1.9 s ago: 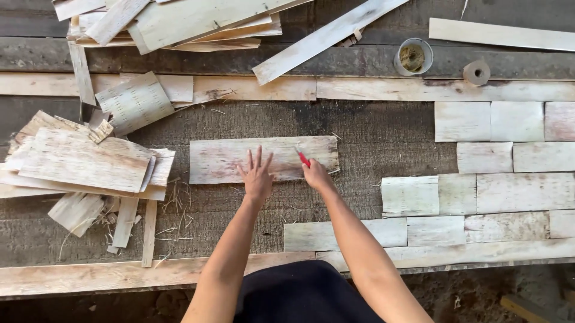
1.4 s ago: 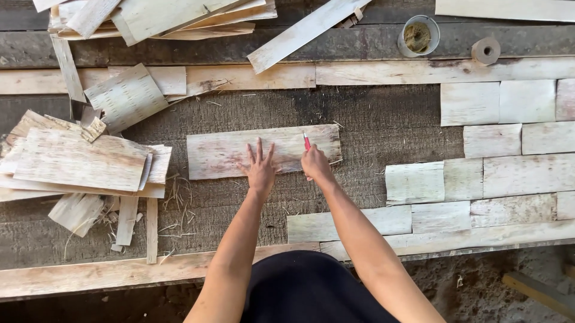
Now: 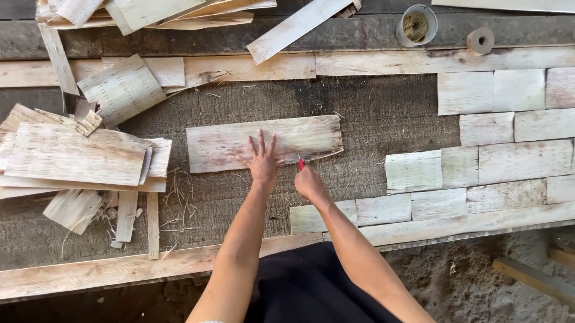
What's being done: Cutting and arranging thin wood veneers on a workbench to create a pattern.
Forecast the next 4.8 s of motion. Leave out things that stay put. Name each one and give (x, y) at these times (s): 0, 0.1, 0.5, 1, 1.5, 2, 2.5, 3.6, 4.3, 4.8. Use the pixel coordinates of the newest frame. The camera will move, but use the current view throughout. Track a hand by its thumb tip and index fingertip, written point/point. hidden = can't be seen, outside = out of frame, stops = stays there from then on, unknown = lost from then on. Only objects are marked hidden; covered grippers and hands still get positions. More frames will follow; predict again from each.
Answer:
red utility knife: (302, 165) (303, 176) (308, 200) (282, 212) (251, 222) (227, 228) (229, 228) (231, 203) (233, 183) (226, 184)
long narrow veneer strip with a ragged end: (59, 61) (59, 61) (59, 61) (59, 61) (59, 61) (59, 61) (59, 61) (59, 61) (58, 58) (30, 54)
short narrow veneer offcut: (126, 216) (126, 216) (126, 216) (126, 216) (124, 216) (143, 232) (116, 217) stops
left hand: (277, 160)/(274, 136) (278, 160)/(274, 136) (233, 161)/(231, 155) (140, 222)/(127, 222) (132, 231)/(127, 228) (143, 244)/(148, 237) (114, 234)/(102, 227) (68, 116)/(73, 112) (71, 95)/(72, 92) (48, 90)/(51, 89)
right hand: (300, 176)/(303, 178) (301, 190)/(304, 194) (302, 199)/(303, 204) (274, 212)/(278, 214) (241, 223)/(247, 223) (216, 228)/(222, 226) (220, 231)/(225, 228) (222, 201)/(225, 203) (225, 187)/(231, 187) (219, 189)/(225, 187)

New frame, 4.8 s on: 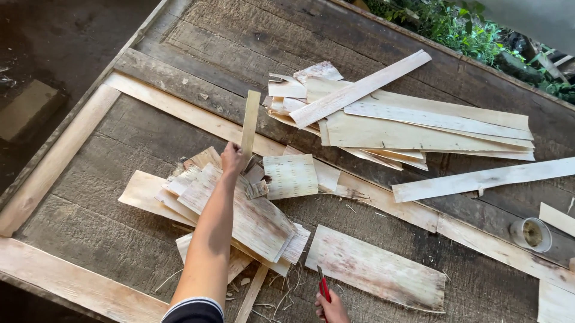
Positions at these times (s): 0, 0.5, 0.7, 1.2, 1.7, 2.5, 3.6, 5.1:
red utility knife: (324, 290) (324, 296) (327, 302) outside outside outside outside outside
long narrow veneer strip with a ragged end: (250, 127) (258, 103) (283, 139) (320, 266) (387, 315) (401, 306) (399, 295) (396, 290)
left hand: (238, 151)/(240, 151) (254, 122)/(254, 118) (275, 160)/(277, 155) (313, 265)/(331, 284) (383, 321)/(388, 312) (392, 300)/(379, 273) (393, 281)/(398, 264) (398, 300)/(402, 271)
right hand: (318, 293)/(319, 291) (316, 294)/(314, 295) (320, 295)/(318, 299) outside outside outside outside outside/(390, 322)

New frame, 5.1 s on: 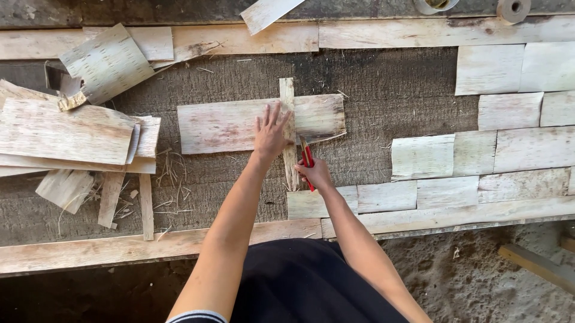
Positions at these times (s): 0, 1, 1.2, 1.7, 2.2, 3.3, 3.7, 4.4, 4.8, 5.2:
red utility knife: (307, 162) (307, 162) (307, 162) (306, 163) (306, 162) (309, 134) (301, 115) (293, 111) (294, 117) (295, 135)
left hand: (295, 142)/(291, 111) (294, 143)/(291, 113) (294, 143)/(291, 114) (292, 143)/(291, 113) (292, 143)/(291, 114) (291, 140)/(290, 111) (284, 138)/(288, 111) (284, 133)/(290, 112) (287, 132)/(290, 110) (281, 137)/(290, 109)
right hand: (296, 168)/(298, 165) (297, 168)/(298, 166) (296, 168)/(297, 165) (295, 168)/(297, 166) (296, 168)/(297, 169) (303, 151)/(308, 146) (295, 133)/(303, 114) (283, 129)/(290, 114) (286, 132)/(293, 122) (289, 152)/(295, 138)

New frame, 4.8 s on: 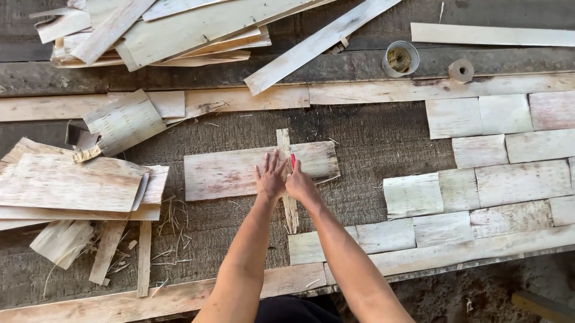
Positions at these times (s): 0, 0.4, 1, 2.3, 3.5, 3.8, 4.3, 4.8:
red utility knife: (294, 164) (296, 180) (299, 211) (291, 161) (299, 201) (301, 213) (297, 165) (292, 161)
right hand: (287, 177)/(293, 168) (291, 195)/(295, 183) (294, 223)/(301, 209) (290, 170)/(292, 155) (295, 216)/(297, 196) (299, 221)/(300, 203) (296, 175)/(298, 157) (290, 170)/(291, 154)

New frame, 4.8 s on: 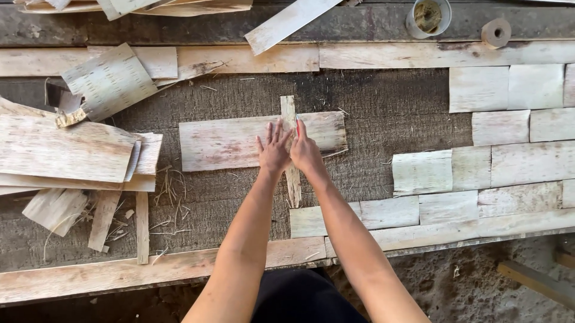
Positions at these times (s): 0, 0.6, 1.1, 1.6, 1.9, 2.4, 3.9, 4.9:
red utility knife: (297, 131) (301, 164) (303, 185) (306, 143) (306, 126) (301, 126) (302, 164) (304, 173)
right hand: (295, 141)/(297, 123) (300, 177)/(302, 158) (303, 199)/(304, 177) (306, 153)/(307, 150) (301, 134)/(304, 140) (300, 136)/(301, 142) (301, 176)/(300, 178) (301, 186)/(305, 182)

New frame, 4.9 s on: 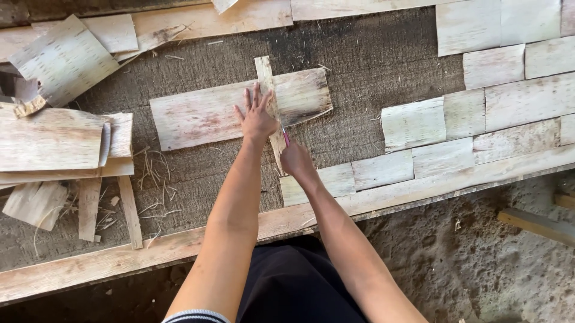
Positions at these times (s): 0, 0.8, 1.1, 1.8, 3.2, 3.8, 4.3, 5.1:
red utility knife: (287, 139) (285, 93) (280, 89) (279, 103) (324, 147) (333, 155) (306, 165) (246, 227)
wide veneer sheet with reddish stains and a dark end: (241, 109) (241, 109) (241, 109) (241, 109) (243, 110) (251, 100) (208, 164) (148, 221)
long narrow veneer strip with a ragged end: (273, 116) (273, 116) (273, 116) (273, 116) (326, 96) (341, 113) (275, 174) (266, 132)
left hand: (270, 126)/(272, 91) (273, 118)/(273, 89) (275, 117)/(271, 89) (274, 115)/(272, 89) (258, 109)/(249, 79) (261, 82)/(256, 77) (207, 145)/(194, 137) (160, 182)/(145, 173)
right hand: (284, 153)/(289, 148) (285, 104)/(286, 114) (278, 100)/(281, 110) (276, 116)/(280, 123) (311, 144)/(314, 149) (322, 149)/(325, 152) (303, 148)/(300, 149) (239, 192)/(247, 180)

